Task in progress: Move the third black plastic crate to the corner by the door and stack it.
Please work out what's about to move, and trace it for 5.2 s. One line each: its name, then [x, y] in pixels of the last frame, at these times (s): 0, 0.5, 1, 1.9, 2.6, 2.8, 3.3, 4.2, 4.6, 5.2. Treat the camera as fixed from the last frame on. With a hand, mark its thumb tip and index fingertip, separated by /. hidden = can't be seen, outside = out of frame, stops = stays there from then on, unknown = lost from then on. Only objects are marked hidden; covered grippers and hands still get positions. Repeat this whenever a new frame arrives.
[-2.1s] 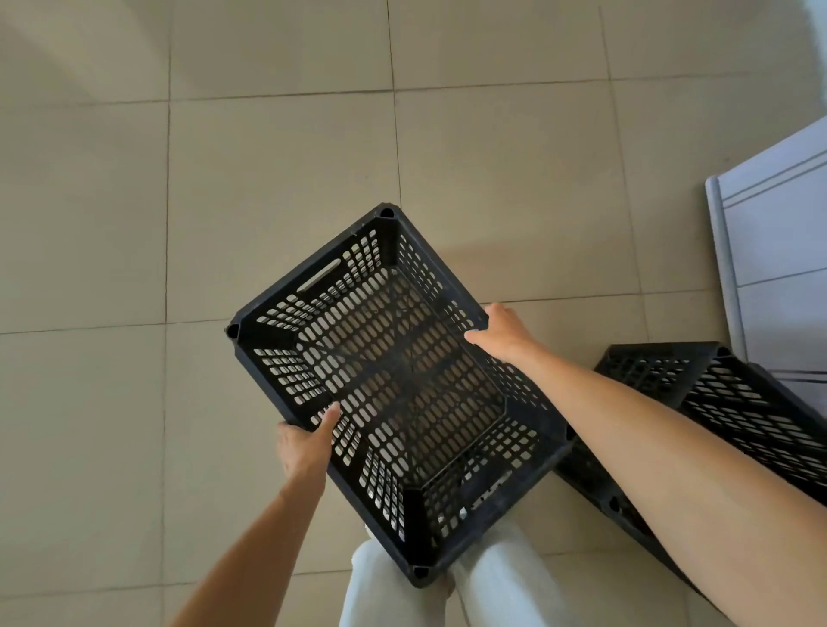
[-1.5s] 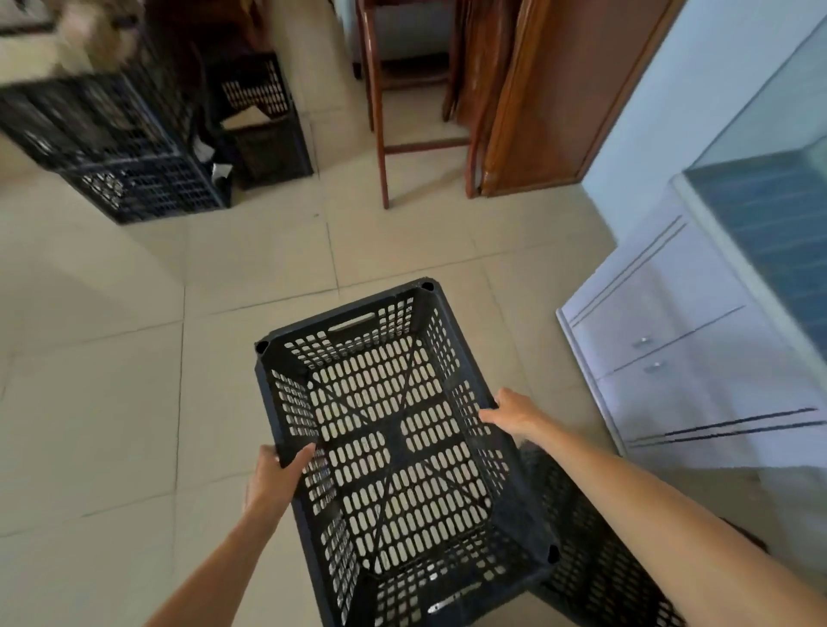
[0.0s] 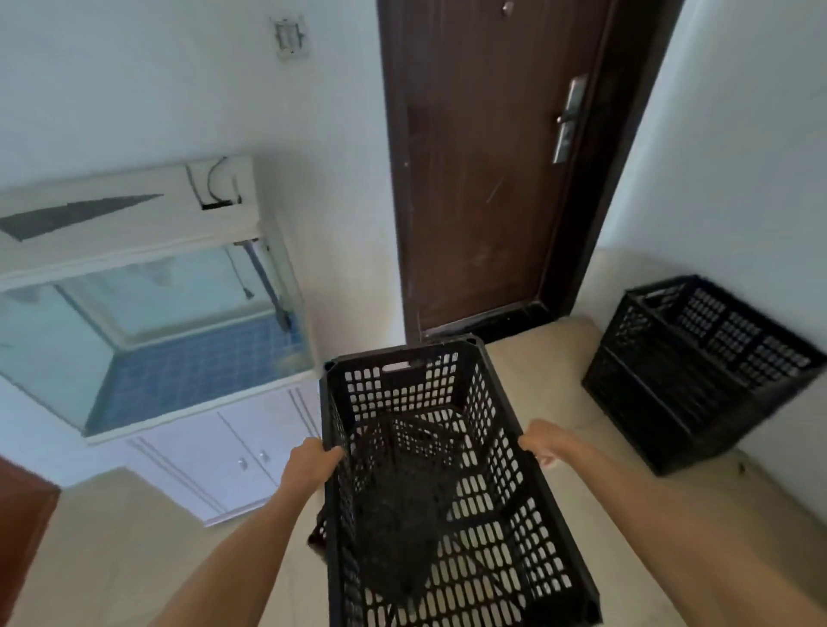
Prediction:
black plastic crate: [439, 498] [635, 432] [701, 361] [769, 279] [771, 267] [771, 268] [794, 271] [791, 260] stops
left hand: [339, 450]/[327, 462] [540, 358]/[539, 367] [615, 281]/[608, 288] [685, 242]/[681, 244] [692, 237]/[693, 240] [691, 240]/[692, 244] [716, 250]/[717, 251] [781, 280]/[769, 283] [802, 302]/[789, 308] [810, 300]/[792, 310]
right hand: [526, 443]/[527, 451] [760, 425]/[752, 431] [810, 322]/[820, 331] outside outside/[826, 239] [823, 241]/[818, 239] outside/[824, 235] [809, 289]/[797, 278] [822, 292]/[804, 302] [821, 297]/[803, 304]

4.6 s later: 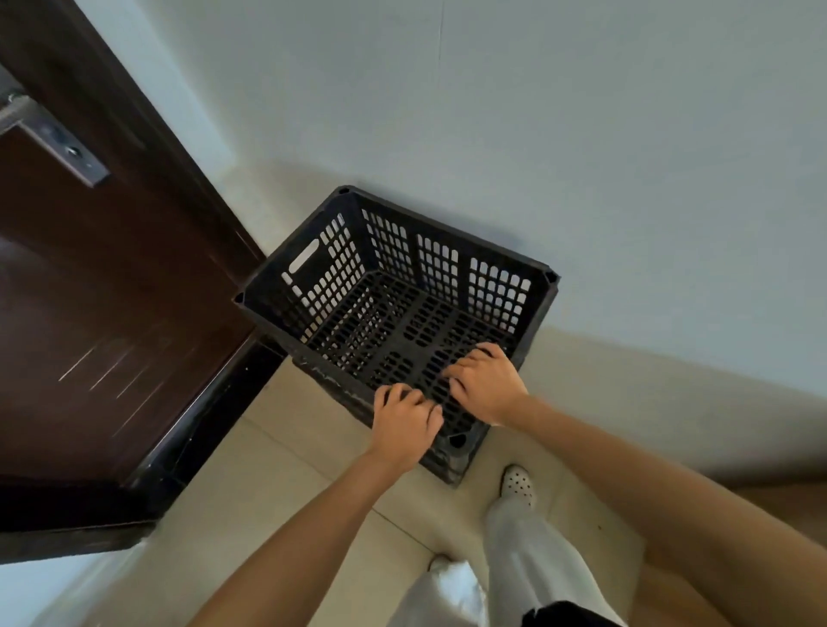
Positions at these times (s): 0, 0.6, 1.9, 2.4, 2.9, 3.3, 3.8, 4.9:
black plastic crate: [398, 323] [404, 322] [417, 324] [419, 320] [416, 319] [416, 317] [416, 320] [405, 347]
left hand: [432, 412]/[423, 423] [436, 410]/[429, 418] [281, 275]/[269, 239] [278, 275]/[280, 247] [275, 276]/[277, 250] [273, 279]/[273, 250] [275, 276]/[274, 245] [400, 264]/[425, 213]
right hand: [450, 377]/[445, 376] [453, 382]/[445, 381] [300, 255]/[283, 219] [292, 255]/[286, 226] [290, 257]/[283, 227] [291, 261]/[280, 229] [297, 257]/[277, 220] [449, 275]/[456, 233]

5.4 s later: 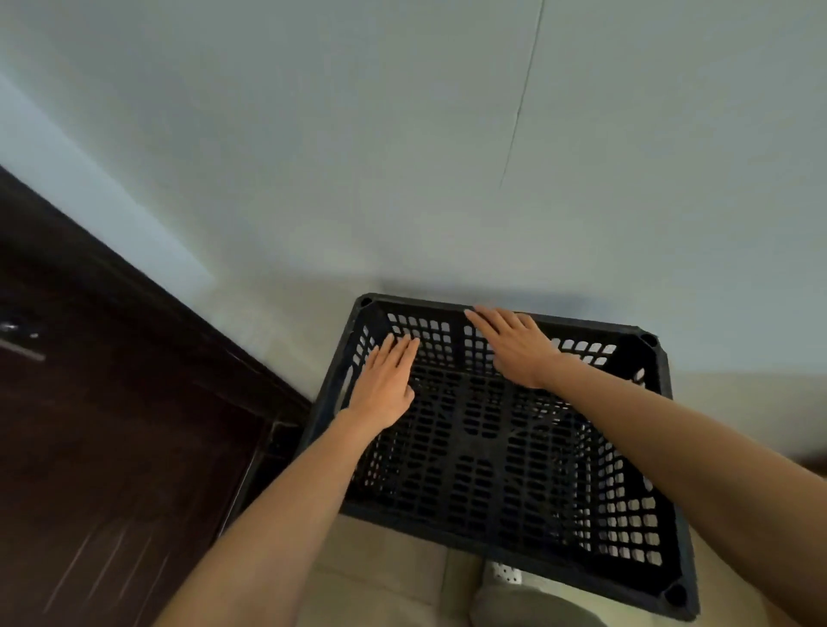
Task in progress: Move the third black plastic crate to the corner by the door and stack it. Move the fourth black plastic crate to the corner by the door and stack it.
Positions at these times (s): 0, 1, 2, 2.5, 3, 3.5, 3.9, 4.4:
black plastic crate: [491, 446] hidden hidden [546, 480] stops
left hand: [409, 381]/[413, 333] outside outside outside outside outside outside outside
right hand: [497, 355]/[472, 310] outside outside outside outside outside outside outside

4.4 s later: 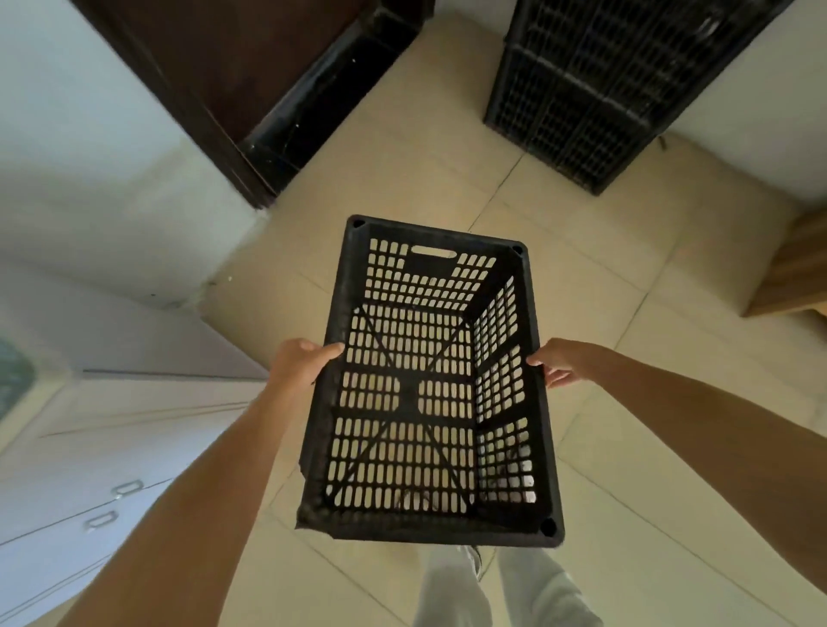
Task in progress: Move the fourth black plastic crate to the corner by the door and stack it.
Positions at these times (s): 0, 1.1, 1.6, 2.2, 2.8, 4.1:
black plastic crate: [426, 385] outside outside outside outside outside

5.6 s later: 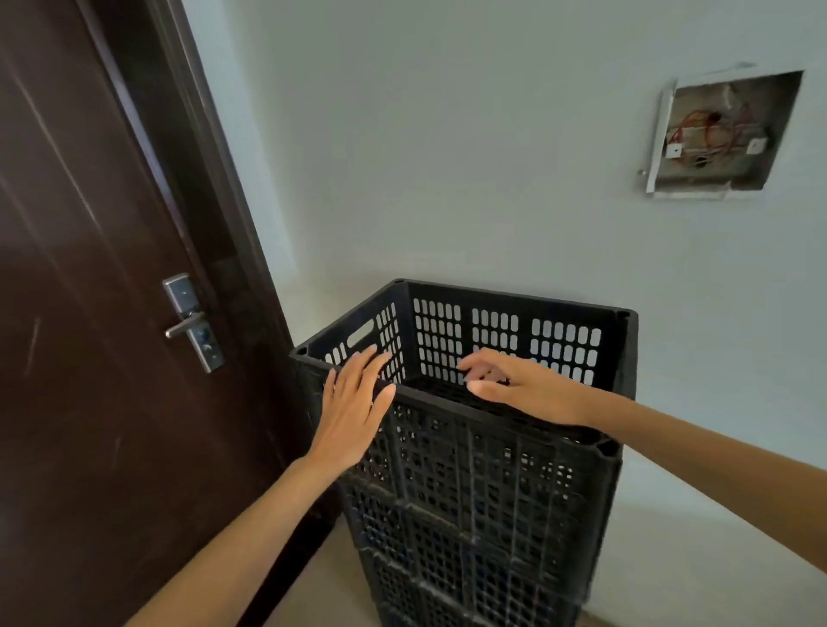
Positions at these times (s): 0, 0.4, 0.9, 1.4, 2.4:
black plastic crate: [472, 420] [466, 393] [439, 377] [454, 372] [467, 396]
left hand: [388, 383]/[388, 353] [333, 333]/[307, 297] [348, 344]/[324, 309] [379, 313]/[380, 267] [423, 318]/[444, 279]
right hand: [469, 384]/[456, 368] [355, 330]/[324, 294] [353, 337]/[325, 311] [398, 299]/[384, 259] [447, 304]/[450, 286]

